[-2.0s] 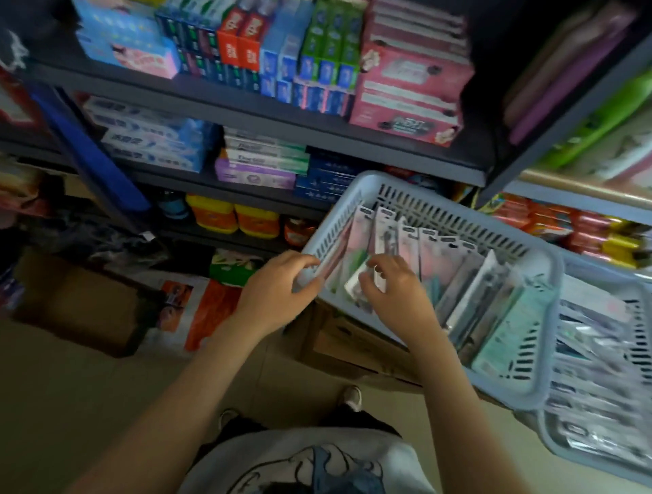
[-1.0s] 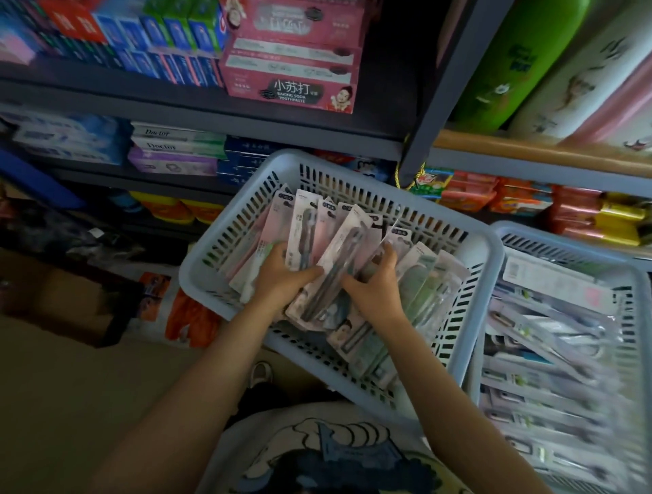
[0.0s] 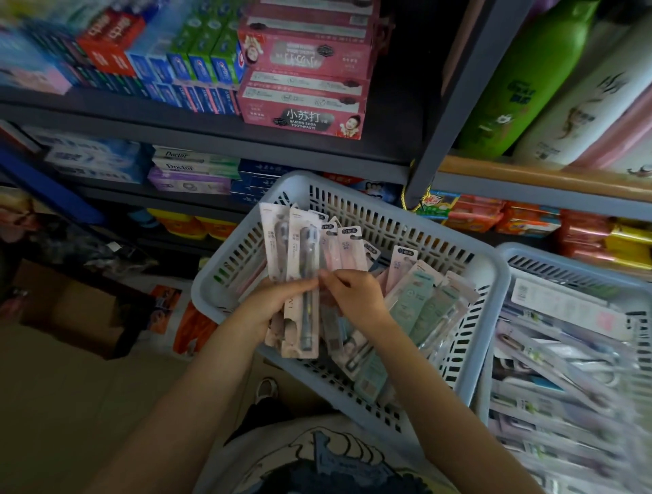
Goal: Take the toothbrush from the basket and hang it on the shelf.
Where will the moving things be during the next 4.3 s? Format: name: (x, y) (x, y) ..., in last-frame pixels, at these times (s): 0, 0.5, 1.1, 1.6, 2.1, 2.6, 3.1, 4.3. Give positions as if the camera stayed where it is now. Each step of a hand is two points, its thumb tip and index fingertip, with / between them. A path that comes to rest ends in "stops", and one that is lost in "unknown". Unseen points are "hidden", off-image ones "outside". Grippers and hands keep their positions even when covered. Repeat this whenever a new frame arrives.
green toothbrush in pink pack: hidden (331, 284) (368, 249) outside outside hidden outside outside
coral toothbrush in pink pack: hidden hidden (313, 291) (159, 231) (2, 115) outside outside outside
gray toothbrush in white pack: (302, 283) (297, 267) (284, 244) (96, 184) outside outside outside outside
gray toothbrush in white pack: (284, 270) (280, 266) (261, 229) (51, 160) outside outside outside outside
gray toothbrush in white pack: (273, 260) (269, 251) (238, 219) (40, 144) outside outside outside outside
left hand: (318, 279)/(316, 273) (321, 268)/(309, 262) (303, 254)/(298, 239) (127, 191)/(120, 169) outside outside outside outside
right hand: (325, 271)/(329, 294) (332, 282)/(352, 266) (366, 232)/(366, 245) (136, 152)/(166, 189) outside outside outside outside

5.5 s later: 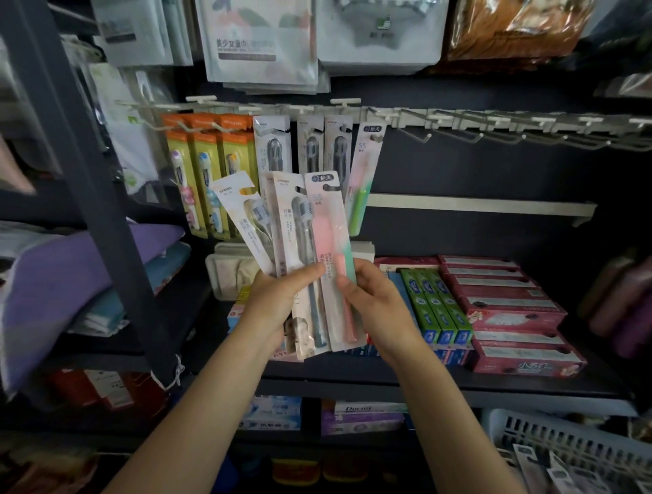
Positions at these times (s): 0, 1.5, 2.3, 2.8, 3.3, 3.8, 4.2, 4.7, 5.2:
coral toothbrush in pink pack: (334, 260) (374, 217) (367, 183) stops
gray toothbrush in white pack: (304, 263) (308, 246) (311, 255) (325, 249) (303, 210) (312, 203) (305, 197) (309, 178) (309, 178)
gray toothbrush in white pack: (275, 239) (282, 225) (289, 240) (264, 268) (237, 268) (236, 262) (241, 251) (239, 254) (254, 248)
gray toothbrush in white pack: (253, 229) (255, 215) (264, 227) (224, 236) (194, 241) (195, 237) (203, 230) (202, 239) (226, 261)
left hand: (326, 269)/(315, 249) (332, 247)/(324, 235) (332, 259)/(322, 244) (286, 256)/(291, 253) (256, 251)/(256, 246) (255, 246)/(255, 242) (253, 235)/(259, 235) (251, 254)/(257, 243) (266, 262)/(258, 245)
right hand: (340, 276)/(331, 265) (379, 209)/(370, 214) (358, 267)/(372, 271) (318, 271)/(313, 265) (302, 229)/(293, 229) (309, 224)/(302, 236) (295, 254)/(297, 276) (301, 245)/(299, 265) (270, 283)/(275, 289)

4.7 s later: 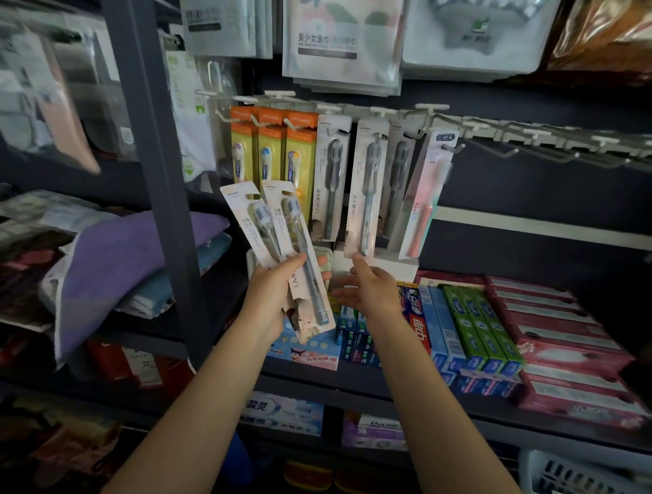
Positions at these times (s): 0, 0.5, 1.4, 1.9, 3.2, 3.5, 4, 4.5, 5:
gray toothbrush in white pack: (300, 257) (319, 252) (405, 221) (418, 203) (408, 196) (399, 192) (398, 183) stops
gray toothbrush in white pack: (260, 236) (282, 263) (326, 264) (332, 260) (359, 259) (344, 260) (344, 262) (348, 216) (321, 211)
left hand: (306, 257)/(313, 246) (323, 267)/(316, 249) (337, 249)/(343, 246) (344, 247)/(349, 244) (371, 244)/(370, 236) (353, 246)/(354, 242) (353, 254)/(355, 254) (338, 264)/(344, 257) (307, 238)/(310, 230)
right hand: (354, 252)/(347, 272) (325, 290)/(327, 296) (414, 260)/(406, 258) (430, 246)/(425, 241) (398, 260)/(388, 280) (393, 232)/(380, 245) (377, 259)/(366, 277) (350, 265)/(341, 265) (326, 234)/(318, 268)

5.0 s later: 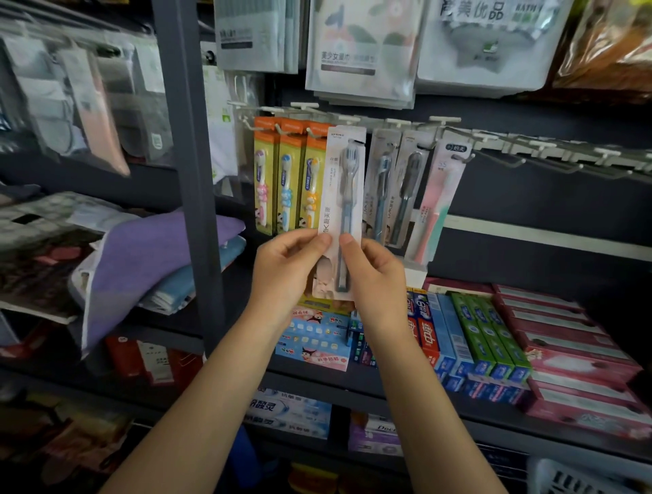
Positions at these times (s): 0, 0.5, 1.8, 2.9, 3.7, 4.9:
gray toothbrush in white pack: (340, 212) (337, 203) (343, 189) stops
blue toothbrush in pink pack: hidden hidden hidden outside outside (626, 464)
green toothbrush in pink pack: hidden hidden hidden outside outside (578, 456)
left hand: (326, 237)/(329, 229) (320, 216)/(326, 218) (320, 268)/(316, 272) outside outside (580, 486)/(569, 460)
right hand: (344, 234)/(336, 265) (345, 213)/(341, 245) (343, 280)/(346, 281) outside outside outside/(617, 483)

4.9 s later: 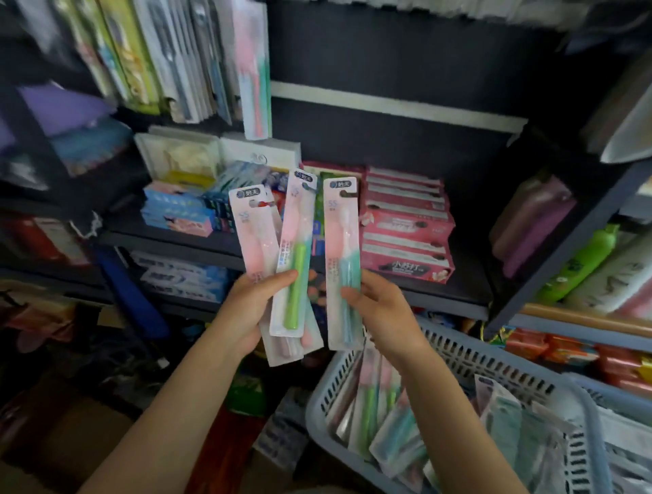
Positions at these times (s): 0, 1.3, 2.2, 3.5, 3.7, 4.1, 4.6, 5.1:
blue toothbrush in pink pack: (343, 263) (242, 55) (286, 63) hidden hidden hidden hidden hidden
green toothbrush in pink pack: (294, 253) (179, 91) (215, 120) (251, 61) (249, 59) (256, 67) (274, 63) outside
coral toothbrush in pink pack: (288, 295) (172, 137) (206, 145) (201, 126) (197, 128) (191, 136) (213, 144) (244, 100)
pale pink toothbrush in pink pack: (263, 270) (161, 119) (197, 144) (193, 134) (188, 134) (185, 144) (206, 144) (199, 138)
left hand: (297, 275)/(301, 262) (192, 118)/(195, 104) (226, 140)/(223, 132) (222, 126)/(219, 118) (218, 124)/(213, 116) (216, 135)/(211, 128) (229, 129)/(231, 135) (224, 121)/(227, 133)
right hand: (345, 286)/(334, 276) (242, 84)/(241, 71) (281, 120)/(275, 141) (250, 98)/(255, 101) (246, 84)/(253, 91) (253, 138)/(253, 152) (264, 134)/(263, 162) (255, 131)/(252, 134)

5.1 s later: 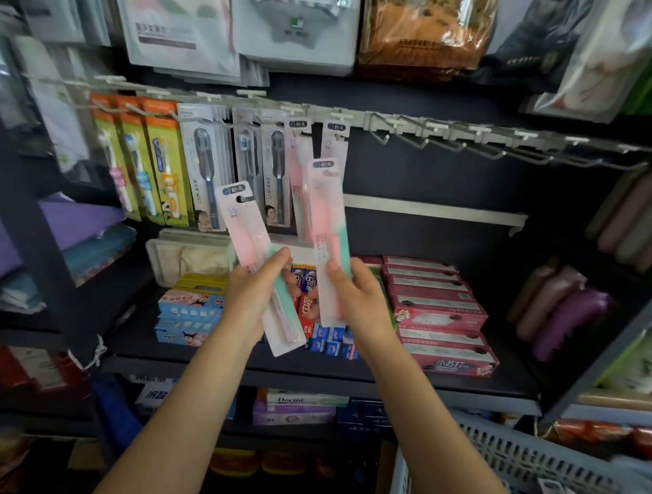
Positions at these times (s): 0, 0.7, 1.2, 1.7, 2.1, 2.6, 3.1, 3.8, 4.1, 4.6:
coral toothbrush in pink pack: (330, 242) (335, 205) (331, 201) (330, 185) hidden hidden hidden hidden hidden hidden
pale pink toothbrush in pink pack: (261, 268) (262, 261) (265, 266) (291, 248) (332, 223) (333, 220) (335, 207) (329, 190) (330, 191) hidden
left hand: (288, 250)/(288, 260) (285, 241)/(287, 262) (273, 253)/(277, 252) (299, 246)/(301, 243) (338, 216)/(342, 214) (339, 210)/(342, 212) (341, 200)/(342, 204) (316, 244)/(317, 248) (316, 275)/(316, 278) outside/(378, 473)
right hand: (328, 263)/(322, 264) (333, 214)/(326, 228) (330, 260)/(321, 279) (328, 257)/(314, 280) (334, 238)/(327, 247) (337, 234)/(332, 243) (339, 222)/(332, 239) (324, 252)/(322, 262) (332, 275)/(330, 283) outside

